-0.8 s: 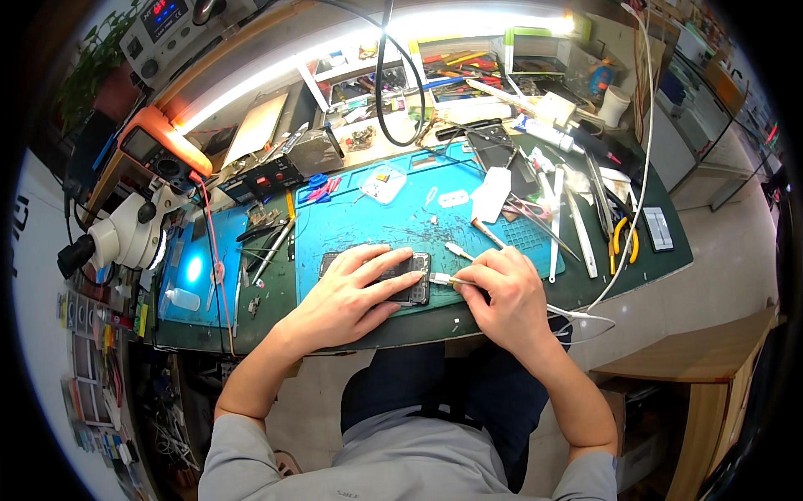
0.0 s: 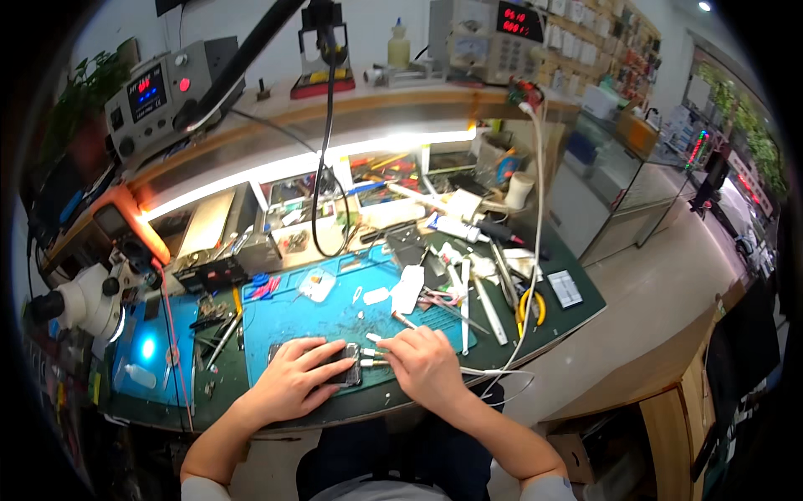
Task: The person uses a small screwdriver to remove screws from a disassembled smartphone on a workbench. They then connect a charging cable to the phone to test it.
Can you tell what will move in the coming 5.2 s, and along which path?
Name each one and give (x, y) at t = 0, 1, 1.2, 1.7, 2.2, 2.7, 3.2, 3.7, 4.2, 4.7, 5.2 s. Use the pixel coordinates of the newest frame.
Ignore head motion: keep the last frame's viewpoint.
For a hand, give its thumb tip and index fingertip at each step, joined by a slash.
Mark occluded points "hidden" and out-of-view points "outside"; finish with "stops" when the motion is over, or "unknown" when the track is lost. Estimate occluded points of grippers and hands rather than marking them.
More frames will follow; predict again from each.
white charging cable: (369, 363) (364, 361) (364, 362) (361, 359) (358, 362) (353, 358) (352, 358) (347, 352) (352, 358) (360, 364) (375, 366)
left hand: (334, 391)/(351, 363) (327, 385)/(346, 360) (328, 382)/(343, 359) (327, 387)/(327, 355) (258, 358)/(264, 346) (225, 336)/(226, 316) (212, 336)/(209, 317) (233, 365)/(237, 348) (236, 379)/(249, 372) (251, 413)/(256, 395) (333, 401)/(337, 369)
right hand: (386, 358)/(384, 347) (377, 372)/(374, 362) (376, 371)/(374, 360) (375, 366)/(372, 355) (372, 372)/(368, 357) (367, 367)/(366, 359) (366, 369)/(367, 362) (359, 361)/(364, 360) (368, 372)/(365, 357) (377, 378)/(372, 364) (399, 370)/(378, 359)

